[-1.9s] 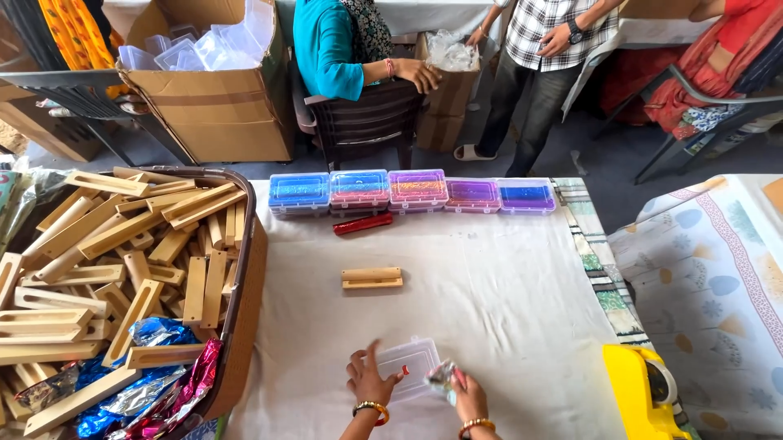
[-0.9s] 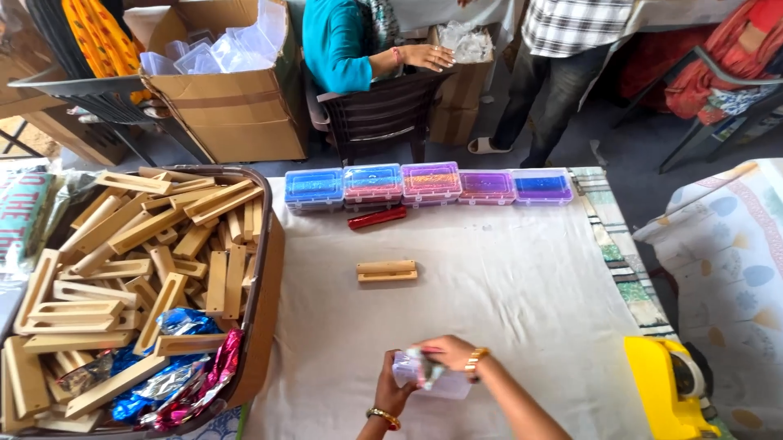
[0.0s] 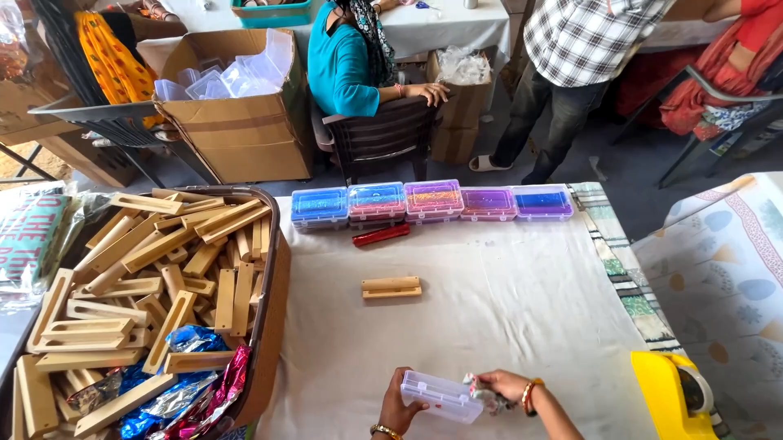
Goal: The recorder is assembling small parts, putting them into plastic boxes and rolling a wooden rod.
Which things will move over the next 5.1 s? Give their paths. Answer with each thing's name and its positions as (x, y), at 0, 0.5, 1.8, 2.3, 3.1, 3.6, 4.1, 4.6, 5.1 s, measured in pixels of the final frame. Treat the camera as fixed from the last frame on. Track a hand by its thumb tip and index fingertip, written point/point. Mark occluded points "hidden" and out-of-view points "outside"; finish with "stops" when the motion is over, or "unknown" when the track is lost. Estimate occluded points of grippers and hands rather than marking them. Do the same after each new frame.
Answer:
clear plastic box with hinged lid: (440, 396) (439, 388) (426, 363) (422, 367) (393, 326) (434, 335) (434, 361) (433, 362) (403, 335)
floral cloth rag: (485, 394) (432, 376) (500, 338) (437, 347) (437, 360) (455, 350) (434, 322) (434, 325) (502, 335)
left hand: (428, 406)/(413, 374) (414, 385)/(410, 367) (406, 370)/(390, 363) (420, 372)/(404, 364) (397, 333)/(377, 323) (423, 340)/(395, 315) (414, 362)/(436, 347) (413, 362)/(434, 351) (376, 342)/(394, 315)
right hand: (474, 384)/(463, 386) (430, 368)/(416, 359) (510, 341)/(502, 334) (449, 356)/(443, 334) (448, 371)/(444, 343) (456, 363)/(454, 337) (435, 325)/(433, 296) (436, 333)/(431, 307) (519, 345)/(516, 337)

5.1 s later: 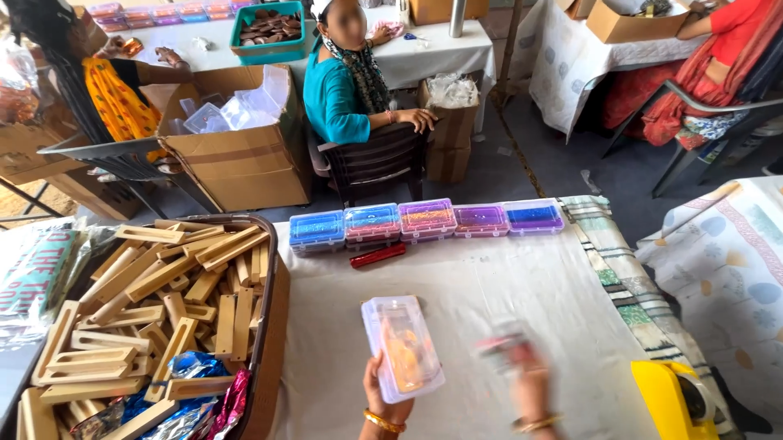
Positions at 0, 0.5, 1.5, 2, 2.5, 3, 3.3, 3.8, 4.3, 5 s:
clear plastic box with hinged lid: (403, 347) (466, 374) (442, 373) (457, 395) (484, 388) (444, 370) (447, 361) (417, 336) (405, 326) (456, 347)
floral cloth rag: (504, 346) (519, 361) (479, 313) (481, 343) (609, 356) (478, 341) (470, 337) (454, 344) (438, 365) (489, 340)
left hand: (376, 355)/(393, 328) (451, 378)/(465, 359) (431, 378)/(433, 345) (449, 410)/(455, 364) (475, 398)/(486, 355) (428, 382)/(441, 354) (438, 366)/(432, 328) (421, 351)/(400, 318) (394, 342)/(408, 326) (445, 350)/(427, 318)
right hand: (522, 355)/(519, 348) (534, 382)/(539, 359) (472, 321)/(477, 304) (491, 333)/(487, 344) (626, 361)/(617, 358) (479, 340)/(480, 316) (471, 342)/(481, 313) (456, 350)/(455, 320) (443, 370)/(442, 347) (493, 338)/(482, 315)

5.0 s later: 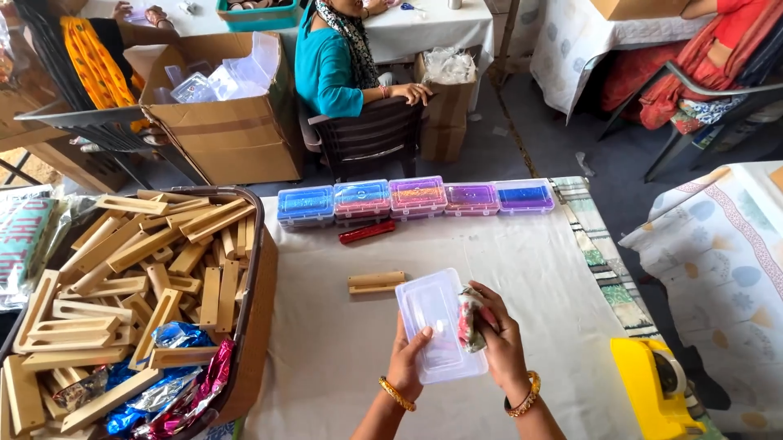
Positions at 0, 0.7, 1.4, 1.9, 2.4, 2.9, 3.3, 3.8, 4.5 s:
clear plastic box with hinged lid: (440, 325) (461, 383) (450, 375) (436, 382) (418, 366) (414, 365) (375, 348) (435, 344) (418, 324)
floral cloth rag: (472, 319) (471, 345) (464, 338) (471, 351) (441, 360) (431, 355) (439, 376) (480, 310) (466, 335)
left hand: (429, 328)/(413, 297) (452, 383)/(447, 331) (466, 420)/(445, 336) (424, 380)/(434, 336) (408, 346)/(396, 322) (396, 339)/(382, 325) (346, 334)/(333, 325) (424, 358)/(388, 325) (399, 328)/(387, 323)
right hand: (476, 318)/(467, 294) (472, 336)/(452, 320) (470, 329)/(458, 323) (473, 330)/(451, 326) (453, 346)/(440, 337) (434, 337)/(431, 317) (443, 357)/(429, 356) (483, 301)/(473, 287) (472, 319)/(458, 302)

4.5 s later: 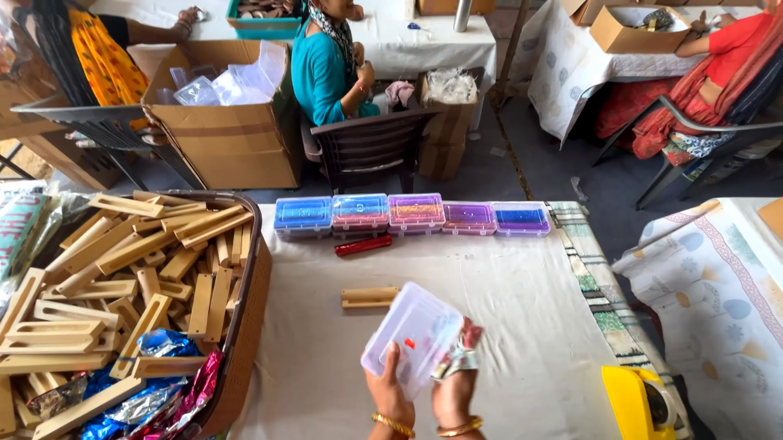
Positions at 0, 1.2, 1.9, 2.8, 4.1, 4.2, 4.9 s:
clear plastic box with hinged lid: (412, 340) (428, 357) (428, 358) (424, 361) (429, 359) (426, 357) (422, 341)
floral cloth rag: (460, 353) (474, 339) (406, 353) (462, 360) (491, 368) (474, 363) (416, 373)
left hand: (393, 343)/(381, 337) (410, 356)/(392, 338) (411, 401)/(389, 340) (413, 403)/(389, 343) (411, 359)/(406, 341) (401, 341)/(400, 335) (428, 407)/(399, 353)
right hand: (468, 338)/(454, 320) (485, 341)/(478, 316) (399, 369)/(400, 340) (470, 370)/(466, 355) (486, 362)/(495, 350) (471, 364)/(481, 347) (424, 383)/(413, 367)

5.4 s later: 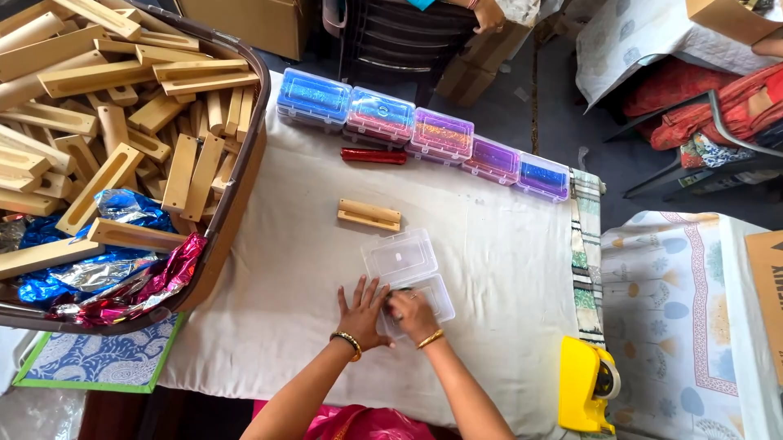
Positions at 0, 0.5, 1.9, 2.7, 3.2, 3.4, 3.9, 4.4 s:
floral cloth rag: (396, 302) (427, 285) (388, 255) (430, 251) (427, 252) (413, 269) (406, 309) (431, 313)
right hand: (395, 309)/(390, 303) (421, 294)/(420, 282) (395, 267)/(385, 259) (427, 268)/(421, 263) (428, 263)/(419, 253) (423, 281)/(404, 268) (405, 311)/(401, 299) (430, 314)/(426, 307)

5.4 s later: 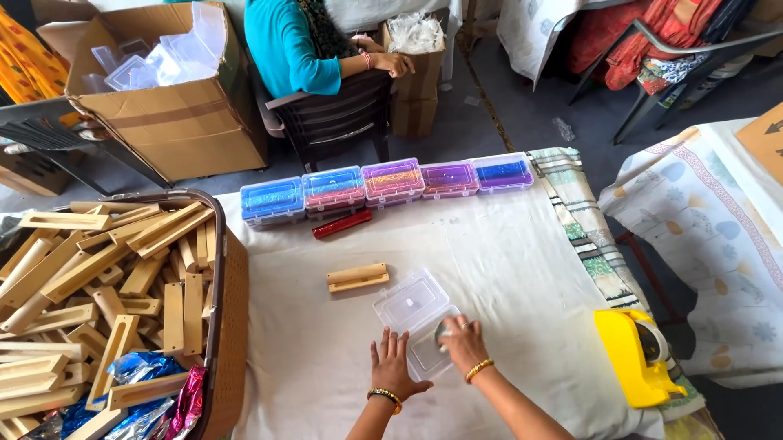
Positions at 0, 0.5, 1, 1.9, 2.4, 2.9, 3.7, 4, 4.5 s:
floral cloth rag: (445, 332) (443, 327) (431, 338) (444, 350) (443, 324) (437, 330) (420, 357) (442, 324) (438, 326)
right hand: (448, 350)/(435, 349) (441, 339)/(432, 325) (425, 345)/(419, 341) (445, 354)/(440, 338) (440, 334)/(434, 320) (435, 346)/(426, 330) (426, 363)/(422, 354) (448, 333)/(444, 316) (441, 335)/(430, 323)

